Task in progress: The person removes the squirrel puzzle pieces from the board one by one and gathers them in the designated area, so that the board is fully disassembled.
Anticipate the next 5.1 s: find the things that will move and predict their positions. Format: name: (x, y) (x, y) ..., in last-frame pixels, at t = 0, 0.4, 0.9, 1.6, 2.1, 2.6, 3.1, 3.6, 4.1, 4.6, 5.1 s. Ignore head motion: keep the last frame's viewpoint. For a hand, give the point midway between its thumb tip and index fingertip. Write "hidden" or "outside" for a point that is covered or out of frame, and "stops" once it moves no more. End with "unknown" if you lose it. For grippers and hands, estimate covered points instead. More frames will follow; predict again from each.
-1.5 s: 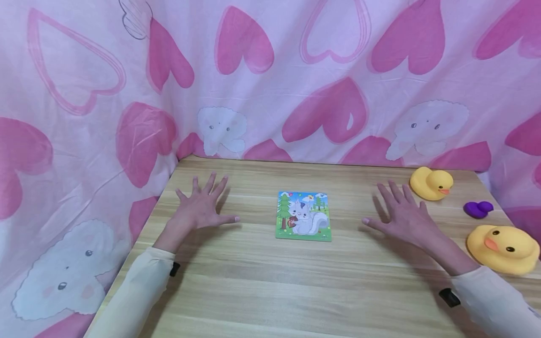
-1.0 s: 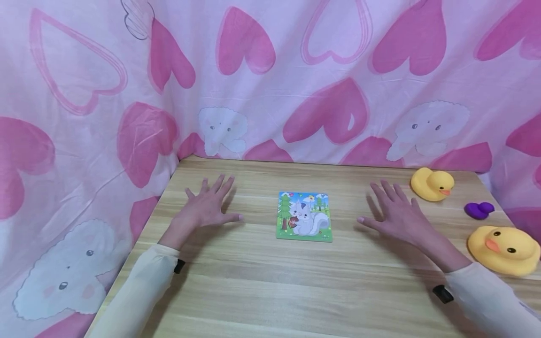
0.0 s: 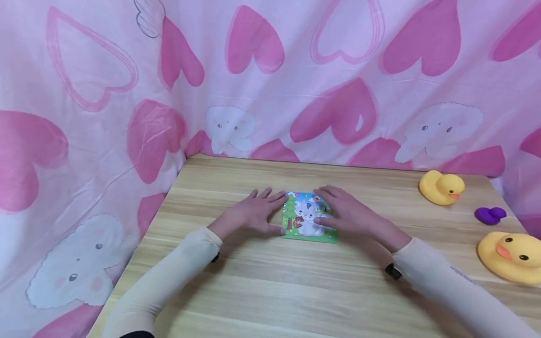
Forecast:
puzzle piece with treetop and sky: (295, 202) (295, 202) (295, 202) (296, 201) (296, 200) (296, 200) (296, 200) (299, 198) (328, 195) (351, 202) hidden
right hand: (316, 208) (298, 206) (295, 208) (295, 206) (296, 205) (296, 204) (297, 201) (301, 199) (331, 195) (354, 204) (333, 199)

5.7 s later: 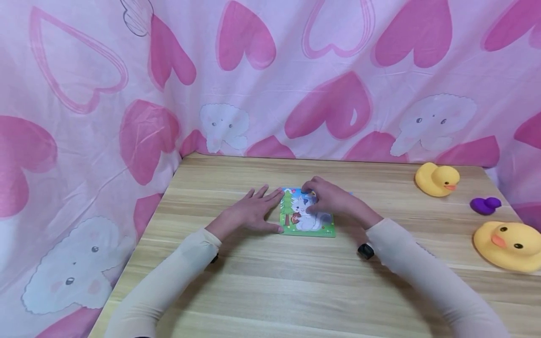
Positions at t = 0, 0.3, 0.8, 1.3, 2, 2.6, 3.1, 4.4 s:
puzzle piece with blue sky and squirrel ears: (307, 196) (306, 197) (307, 196) (306, 196) (343, 187) (366, 198) hidden hidden
right hand: (305, 202) (305, 202) (305, 202) (307, 199) (346, 190) (368, 201) (343, 195) (322, 201)

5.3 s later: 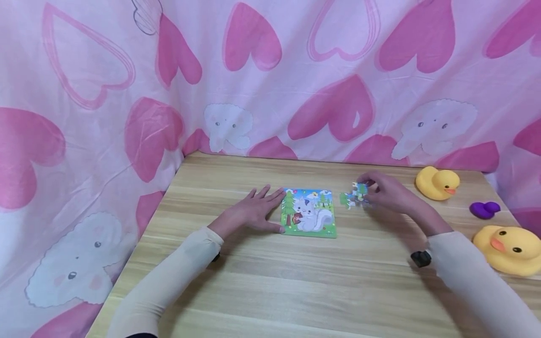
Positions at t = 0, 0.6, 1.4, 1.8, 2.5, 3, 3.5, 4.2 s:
puzzle piece with sun and small trees: (360, 190) (388, 202) stops
right hand: (363, 190) (393, 204) (352, 195) (315, 202) (293, 212) (292, 213) (292, 213) (297, 210)

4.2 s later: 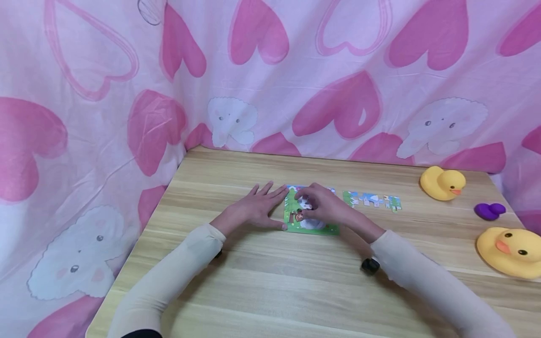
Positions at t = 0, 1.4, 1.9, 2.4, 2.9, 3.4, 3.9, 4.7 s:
puzzle piece with tree and squirrel cheek: (302, 203) (353, 217) stops
puzzle piece with white squirrel face: (311, 209) (311, 209) (311, 209) (311, 209) (312, 209) (311, 208) (314, 208) (371, 217)
right hand: (301, 208) (347, 213) (315, 212) (311, 212) (312, 209) (313, 207) (318, 207) (375, 216)

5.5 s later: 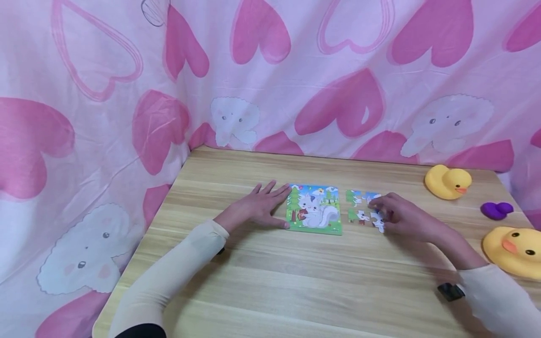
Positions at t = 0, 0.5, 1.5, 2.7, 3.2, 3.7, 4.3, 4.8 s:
puzzle piece with white squirrel tail: (330, 210) (330, 210) (331, 210) (358, 204) (398, 213) (400, 221) stops
right hand: (378, 217) (340, 213) (326, 213) (359, 206) (401, 215) (400, 222) (356, 210) (320, 213)

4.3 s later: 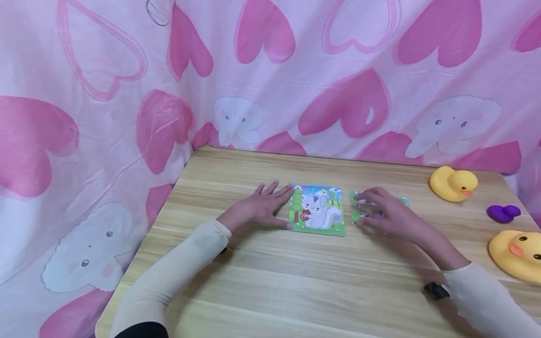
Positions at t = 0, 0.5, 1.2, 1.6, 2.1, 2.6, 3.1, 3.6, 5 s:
puzzle piece with tree trunk and acorn: (300, 221) (300, 221) (299, 220) (299, 220) (300, 219) (320, 223) (360, 238) (363, 243) (363, 243)
right hand: (360, 212) (324, 214) (303, 219) (302, 220) (303, 220) (322, 226) (361, 240) (354, 234) (316, 225)

